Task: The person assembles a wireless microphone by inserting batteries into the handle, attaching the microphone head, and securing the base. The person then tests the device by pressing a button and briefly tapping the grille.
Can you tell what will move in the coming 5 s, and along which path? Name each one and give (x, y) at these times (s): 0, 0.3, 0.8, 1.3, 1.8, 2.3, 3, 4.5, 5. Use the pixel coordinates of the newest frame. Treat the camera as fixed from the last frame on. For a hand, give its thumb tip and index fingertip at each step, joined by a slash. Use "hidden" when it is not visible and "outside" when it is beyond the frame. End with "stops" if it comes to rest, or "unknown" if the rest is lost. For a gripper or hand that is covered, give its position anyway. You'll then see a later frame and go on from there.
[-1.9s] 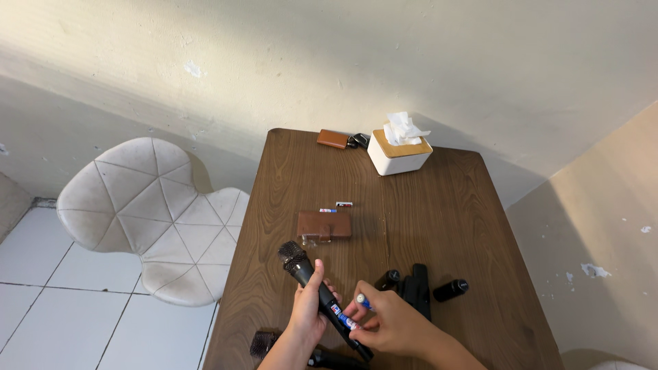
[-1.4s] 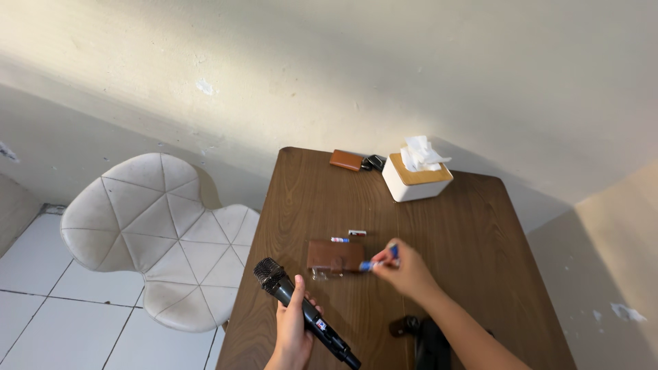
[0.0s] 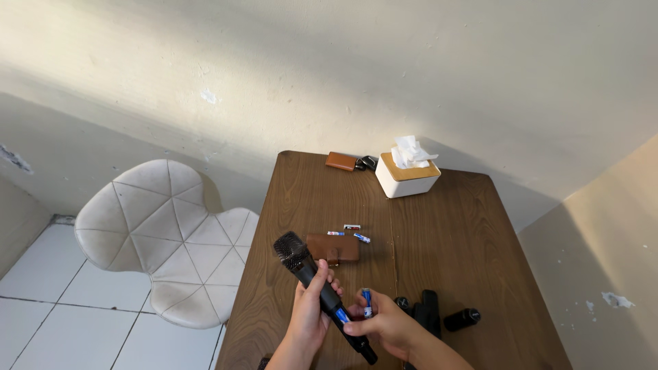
black wireless microphone: (322, 292) (326, 298) (325, 298) (328, 300) (304, 293) (296, 279) (296, 273) (318, 290) (338, 307)
blue and white AA battery: (342, 317) (355, 334) (351, 339) (372, 303) (389, 275) (378, 244) (368, 236) stops
blue and white AA battery: (367, 302) (372, 312) (361, 344) (361, 340) (399, 265) (399, 238) (387, 230) (349, 323) (354, 340)
left hand: (321, 261)/(325, 270) (327, 265)/(328, 271) (324, 262)/(325, 271) (333, 266)/(329, 274) (298, 260)/(298, 275) (294, 253)/(295, 262) (293, 248)/(294, 259) (316, 257)/(318, 267) (344, 273)/(349, 289)
right hand: (349, 329)/(365, 306) (359, 347)/(369, 314) outside/(351, 332) (361, 364)/(362, 340) (375, 276)/(395, 270) (383, 246)/(393, 242) (383, 234)/(381, 237) (362, 349)/(353, 326) (358, 345)/(371, 325)

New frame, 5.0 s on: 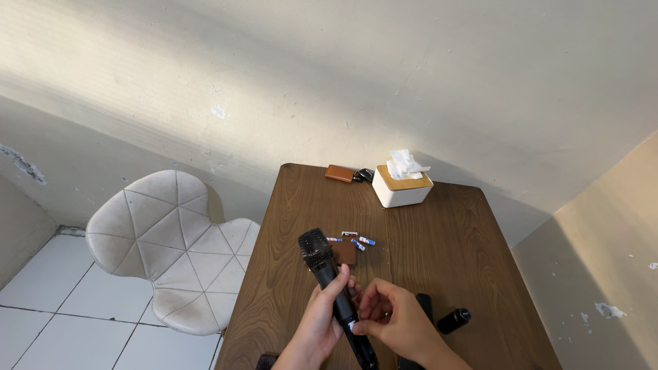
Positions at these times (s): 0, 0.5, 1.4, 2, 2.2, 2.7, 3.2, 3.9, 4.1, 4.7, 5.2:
black wireless microphone: (337, 296) (345, 301) (325, 288) (329, 290) (331, 290) (355, 278) (369, 285) (417, 283) (393, 293) (379, 294) (373, 296)
blue and white AA battery: (352, 326) (359, 337) (341, 303) (344, 306) (344, 307) hidden hidden hidden hidden hidden hidden
blue and white AA battery: hidden (356, 285) (362, 323) (357, 323) (357, 326) hidden hidden hidden hidden hidden hidden
left hand: (342, 264)/(347, 281) (348, 268)/(376, 268) (317, 249)/(322, 267) (325, 250)/(327, 261) (327, 251)/(329, 264) (341, 263)/(345, 251) (366, 290)/(350, 254) (343, 270)/(340, 253) (345, 268)/(343, 251) (341, 263)/(340, 243) (340, 261)/(330, 233)
right hand: (355, 330)/(367, 312) (356, 290)/(358, 283) (373, 340)/(377, 336) (369, 343)/(376, 335) (365, 347)/(370, 329) (367, 322)/(359, 297) (383, 325)/(366, 294) (427, 269)/(406, 274) (398, 294)/(375, 298) (386, 301)/(367, 303) (378, 308)/(363, 306)

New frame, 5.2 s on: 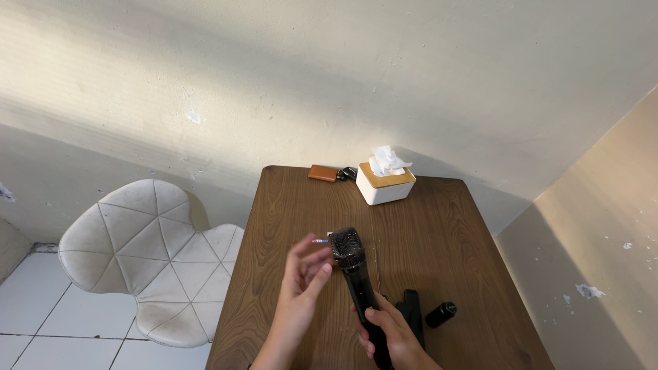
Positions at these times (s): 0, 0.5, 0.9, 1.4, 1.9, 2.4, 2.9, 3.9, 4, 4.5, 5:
black wireless microphone: (363, 297) (360, 298) (359, 299) (359, 300) (359, 300) (358, 301) (359, 301) (356, 305) (356, 308) (359, 308) (366, 305)
left hand: (327, 264)/(315, 236) (323, 251)/(285, 217) (322, 248)/(320, 222) (325, 251)/(334, 237) (325, 252)/(336, 240) (326, 253)/(334, 241) (323, 255)/(318, 229) (317, 252)/(331, 242) (315, 251)/(329, 245) (317, 255)/(321, 235) (294, 258)/(298, 231)
right hand: (369, 309)/(354, 308) (366, 313)/(350, 309) (365, 316)/(350, 310) (364, 320)/(350, 309) (364, 320)/(349, 310) (356, 334)/(349, 309) (356, 337)/(350, 309) (354, 342)/(350, 310) (358, 345)/(356, 304) (359, 340)/(355, 302) (415, 345)/(414, 335)

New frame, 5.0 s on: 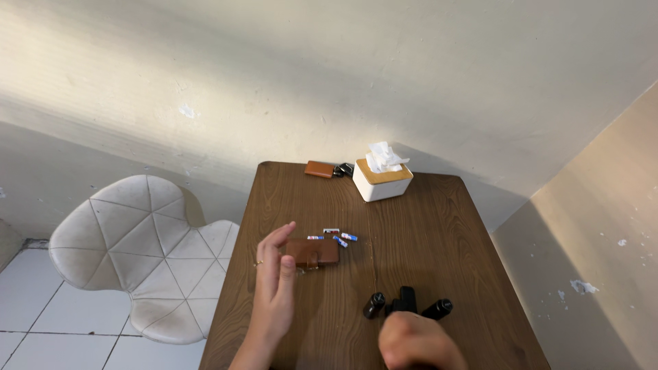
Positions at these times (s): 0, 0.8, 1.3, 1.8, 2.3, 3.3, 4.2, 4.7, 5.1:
black wireless microphone: (361, 301) (377, 294) (357, 298) (358, 299) (349, 304) (455, 245) (377, 280) (378, 278) (381, 277)
left hand: (288, 254)/(292, 228) (294, 253)/(294, 225) (315, 251)/(328, 235) (308, 251)/(301, 214) (345, 246)/(339, 249) (279, 223)/(292, 207) (360, 308)/(356, 285) (359, 309)/(367, 312) (358, 305)/(359, 314)
right hand: (410, 341)/(409, 330) (360, 321)/(363, 302) (353, 328)/(351, 309) (354, 328)/(354, 309) (342, 328)/(348, 309) (452, 235)/(447, 231) (384, 279)/(378, 261) (384, 266)/(384, 253) (384, 266)/(387, 252)

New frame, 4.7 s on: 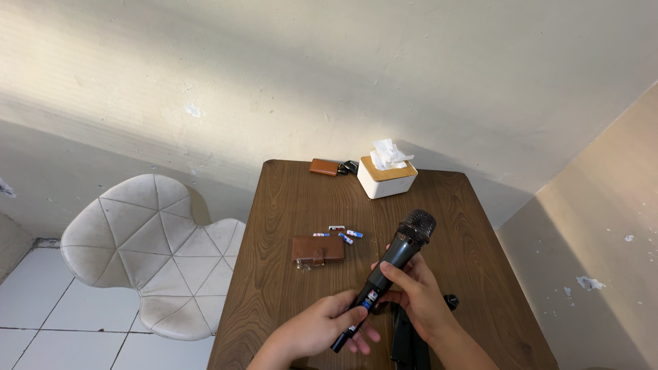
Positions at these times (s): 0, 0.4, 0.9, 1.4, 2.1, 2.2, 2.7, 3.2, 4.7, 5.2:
black wireless microphone: (382, 276) (385, 275) (392, 282) (372, 298) (366, 290) (366, 290) (369, 294) (402, 321) (328, 284) (332, 284)
blue and white AA battery: (373, 294) (373, 292) hidden hidden hidden hidden hidden hidden (341, 301) (342, 300)
blue and white AA battery: (365, 306) (364, 302) (363, 328) hidden hidden hidden hidden hidden (350, 321) (350, 324)
left hand: (364, 307)/(372, 310) (362, 303)/(363, 313) (355, 293)/(347, 264) (371, 334)/(372, 277) (368, 325)/(369, 273) (371, 327)/(369, 273) (375, 324)/(368, 276) (385, 313)/(403, 298) (328, 267)/(325, 244) (333, 264)/(333, 246)
right hand: (388, 264)/(388, 252) (388, 264)/(391, 251) (387, 285)/(387, 263) (375, 311)/(385, 256) (387, 290)/(406, 238) (388, 289)/(410, 236) (392, 291)/(408, 240) (549, 354)/(468, 348) (361, 325)/(346, 298) (362, 339)/(347, 313)

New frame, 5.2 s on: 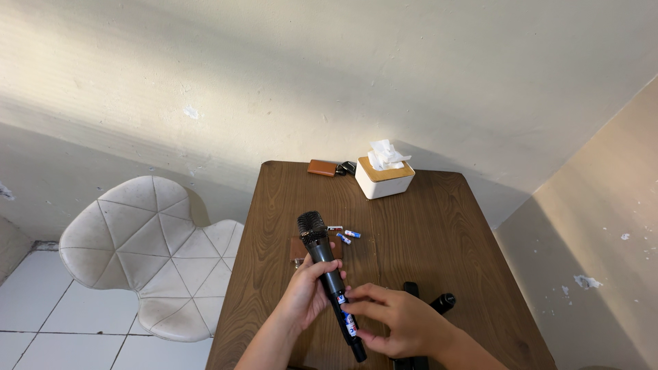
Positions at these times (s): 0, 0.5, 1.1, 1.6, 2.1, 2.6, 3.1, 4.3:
black wireless microphone: (331, 283) (330, 286) (340, 290) (313, 286) (330, 283) stops
blue and white AA battery: (350, 322) (352, 323) (354, 335) hidden hidden hidden hidden hidden
left hand: (332, 263)/(332, 245) (333, 265)/(330, 251) (347, 276)/(345, 255) (325, 270)/(311, 257) (330, 287)/(316, 248) (332, 289)/(325, 246) (329, 288)/(323, 245) (332, 293)/(324, 246)
right hand: (361, 337)/(346, 311) (365, 336)/(346, 319) (362, 345)/(358, 324) (380, 313)/(372, 289) (402, 290)/(395, 286) (408, 298)/(400, 294) stops

